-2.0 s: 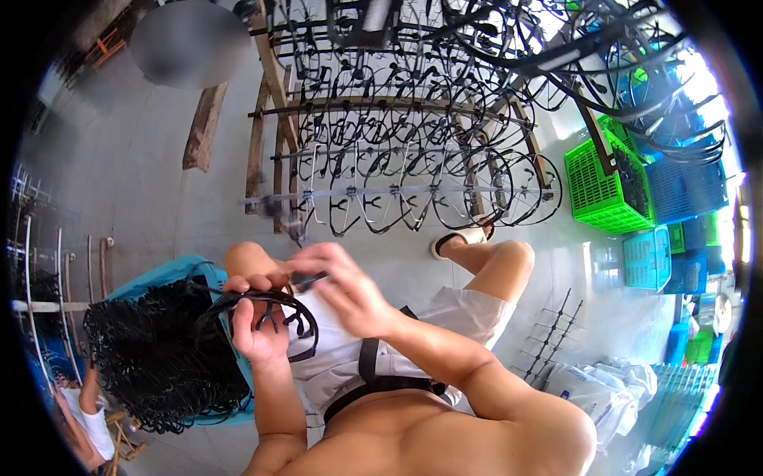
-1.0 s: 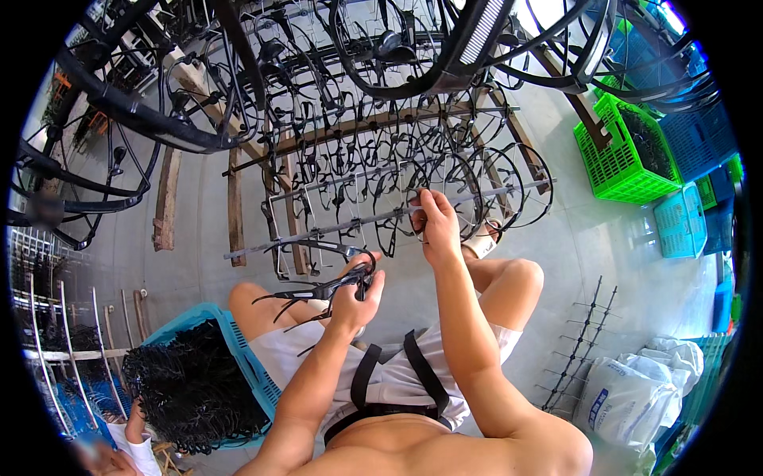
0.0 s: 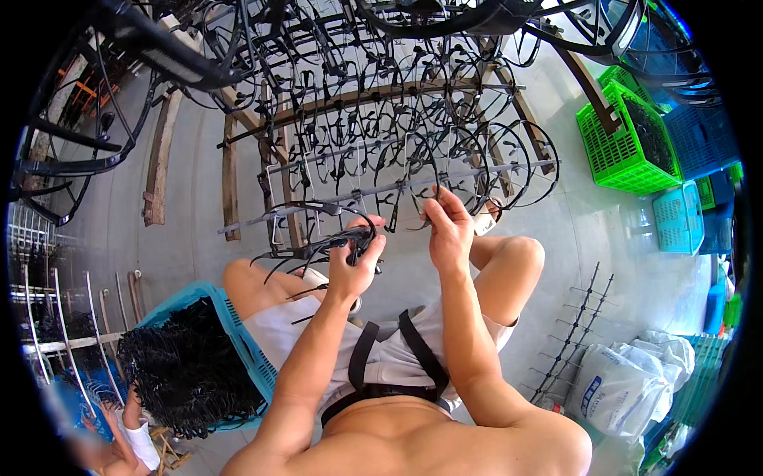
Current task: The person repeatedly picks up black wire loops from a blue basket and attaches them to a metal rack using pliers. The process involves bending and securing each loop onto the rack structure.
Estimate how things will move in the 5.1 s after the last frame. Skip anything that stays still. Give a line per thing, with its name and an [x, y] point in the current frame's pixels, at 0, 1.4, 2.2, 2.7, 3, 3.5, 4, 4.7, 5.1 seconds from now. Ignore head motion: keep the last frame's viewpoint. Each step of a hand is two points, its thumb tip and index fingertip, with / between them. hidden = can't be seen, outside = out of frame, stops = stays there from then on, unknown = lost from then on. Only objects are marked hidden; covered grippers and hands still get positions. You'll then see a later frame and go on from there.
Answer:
bunch of black plastic glasses frames: [331, 244] [298, 278] [299, 262] [296, 259] [292, 265] [274, 290] [276, 287] stops
black plastic glasses frame: [444, 181] [401, 186] [378, 184] [371, 193] [364, 195] hidden hidden hidden hidden
black plastic glasses frame: hidden hidden hidden hidden hidden [301, 295] [297, 286] [342, 201] [318, 197]
left hand: [382, 238]/[379, 226] [339, 249]/[329, 229] [338, 238]/[332, 235] [336, 226]/[333, 223] [334, 237]/[326, 227] [282, 281]/[303, 265] [283, 287]/[297, 276] [296, 239]/[293, 235] [298, 247]/[300, 245]
right hand: [431, 201]/[433, 188] [407, 192]/[400, 186] [384, 174]/[374, 168] [383, 219]/[383, 204] [385, 218]/[390, 201] [316, 288]/[315, 281] [325, 271]/[319, 279] [351, 177]/[356, 166] [328, 161]/[334, 151]

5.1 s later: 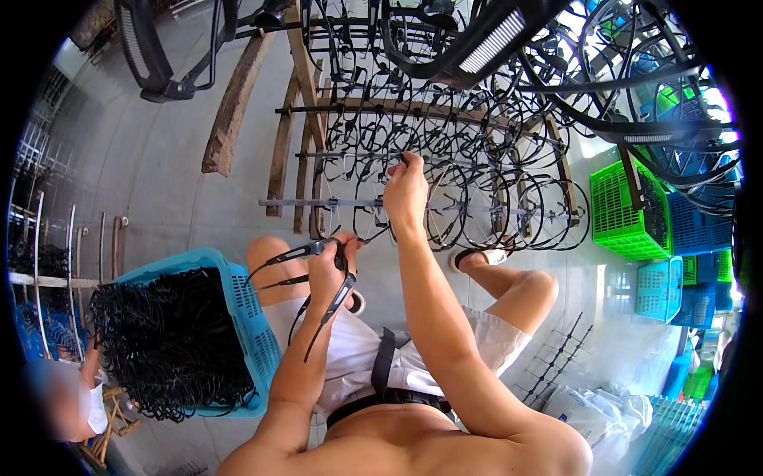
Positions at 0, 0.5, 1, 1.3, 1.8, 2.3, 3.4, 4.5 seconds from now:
bunch of black plastic glasses frames: [317, 271] [314, 268] [311, 256] [309, 257] [300, 274] [270, 272] [291, 246] [289, 234]
black plastic glasses frame: hidden hidden hidden hidden [308, 280] [380, 233] [355, 200] [342, 199]
left hand: [351, 241]/[352, 239] [349, 239]/[351, 235] [350, 225]/[352, 224] [350, 224]/[352, 222] [313, 247]/[339, 234] [287, 275]/[289, 257] [341, 239]/[343, 233] [343, 224]/[344, 222]
right hand: [402, 164]/[406, 156] [405, 166]/[406, 157] [395, 234]/[406, 211] [395, 233]/[404, 222] [368, 264]/[379, 241] [417, 253]/[402, 248] [366, 192]/[356, 193] [356, 225]/[360, 206]

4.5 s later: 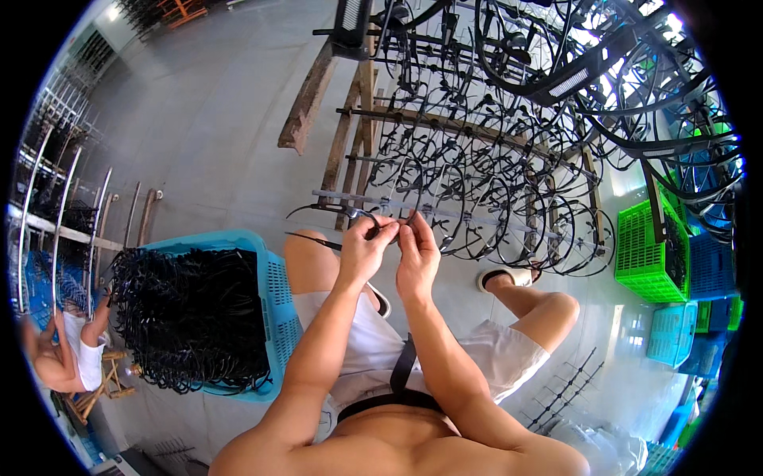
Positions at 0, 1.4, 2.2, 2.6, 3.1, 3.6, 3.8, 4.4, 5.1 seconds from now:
bunch of black plastic glasses frames: [340, 226] [288, 242] [354, 267] [429, 275] [483, 260] [450, 235] [458, 225] [512, 214] [312, 203]
gray metal rod with hooks: [463, 218] [483, 261] [474, 242] [464, 232] [463, 224] stops
black metal rod with hooks: [565, 388] [565, 388] [565, 388] [565, 388] [565, 388] [561, 390] [565, 385] [536, 341] [468, 227]
left hand: [394, 223]/[394, 223] [323, 228]/[323, 217] [379, 279]/[377, 273] [437, 298]/[432, 289] [481, 276]/[472, 273] [445, 252]/[441, 254] [453, 249]/[450, 249] [531, 243]/[534, 242] [344, 195]/[351, 192]
right hand: [406, 226]/[411, 210] [596, 296]/[603, 295] [537, 254]/[541, 253] [535, 254]/[541, 245] [478, 444]/[480, 450] [482, 419]/[476, 423] [487, 405]/[480, 408] [567, 459]/[567, 465] [607, 290]/[614, 293]

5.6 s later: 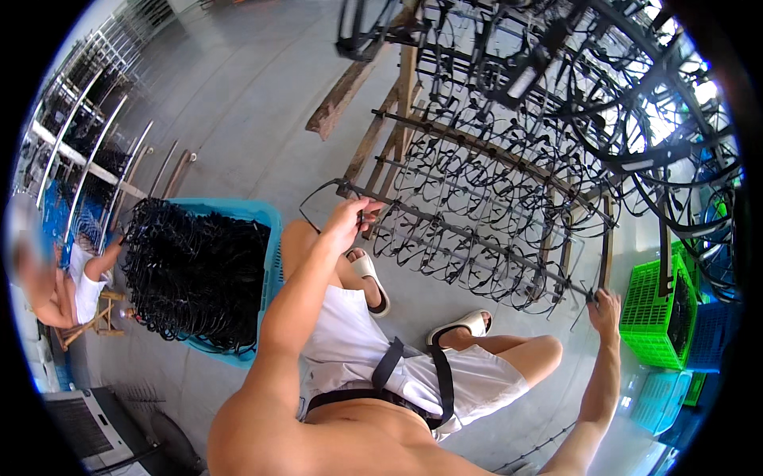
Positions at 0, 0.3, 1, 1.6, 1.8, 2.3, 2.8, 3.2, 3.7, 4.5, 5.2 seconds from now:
bunch of black plastic glasses frames: [336, 200] [307, 204] [395, 285] [360, 229] [406, 170] [386, 197] [381, 206] [383, 209] [380, 208] [384, 194] hidden
left hand: [366, 198]/[372, 200] [325, 197]/[335, 197] [406, 300]/[413, 298] [322, 279]/[342, 277] [314, 227]/[322, 227] [377, 243]/[376, 237] [377, 238]/[375, 224] [381, 239]/[378, 239] [371, 187]/[373, 174] [394, 164]/[397, 149] [262, 282]/[259, 265]
right hand: [593, 301]/[599, 299] [589, 286]/[594, 287] [431, 313]/[432, 284] [430, 242]/[402, 247] [443, 178]/[425, 181] [386, 179]/[383, 183] [386, 189]/[383, 194] [389, 190]/[387, 196] [385, 200]/[382, 205] [382, 199]/[378, 204] [376, 245]/[393, 219]

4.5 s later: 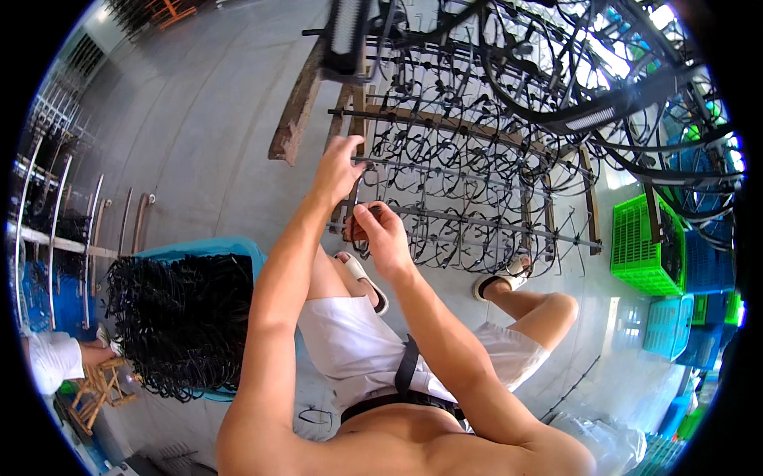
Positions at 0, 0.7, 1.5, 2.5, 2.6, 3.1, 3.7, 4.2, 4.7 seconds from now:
bundle of black plastic glasses frames: hidden hidden [238, 303] [208, 325] [203, 324] [234, 294] [177, 308] [190, 331] [106, 366]
left hand: [362, 164]/[362, 148] [256, 315]/[248, 299] [242, 320]/[238, 307] [180, 344]/[188, 339] [174, 340]/[180, 334] [240, 287]/[221, 265] [171, 288]/[158, 273] [152, 294]/[153, 296] [108, 340]/[104, 341]
right hand: [360, 207]/[357, 213] [368, 259]/[379, 229] [275, 311]/[274, 295] [246, 284]/[244, 295] [245, 287]/[243, 298] [249, 303]/[246, 312] [238, 298]/[249, 300] [228, 371]/[225, 357] [260, 299]/[256, 306]

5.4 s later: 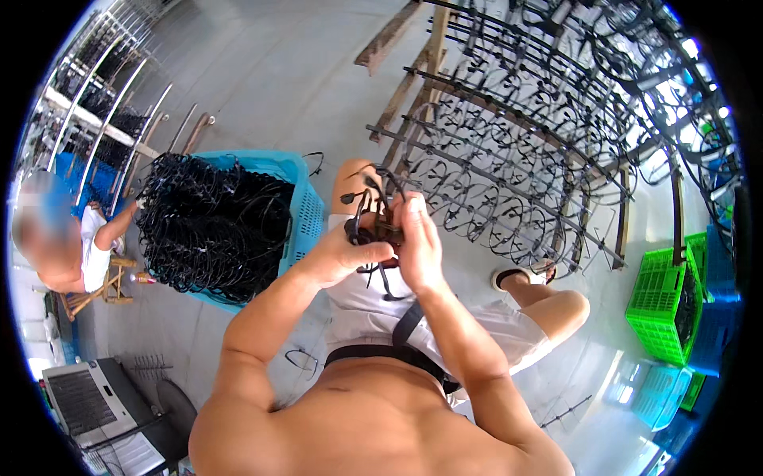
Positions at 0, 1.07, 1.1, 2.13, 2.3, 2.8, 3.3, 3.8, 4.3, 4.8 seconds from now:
bundle of black plastic glasses frames: [374, 220] [392, 263] [391, 262] [369, 212] [381, 202] [401, 188] [401, 185] [405, 184] [402, 184] [406, 192]
black plastic glasses frame: [393, 214] [437, 282] [440, 279] [435, 149] [432, 149] [442, 161] [436, 159] [437, 153] stops
left hand: [389, 253]/[395, 229] [396, 302]/[415, 274] [396, 301]/[414, 271] [408, 246]/[400, 226] [430, 228]/[424, 219] [442, 208]/[436, 198] [443, 203]/[431, 193] [446, 201]/[435, 190] [443, 202]/[431, 188] [449, 199]/[434, 189]
right hand: [411, 199]/[396, 207] [452, 284]/[466, 291] [455, 284]/[461, 289] [453, 142]/[449, 147] [455, 144]/[451, 149] [447, 152]/[445, 157] [447, 155]/[443, 163] [451, 147]/[448, 157] [453, 141]/[447, 149] [464, 184]/[469, 165]

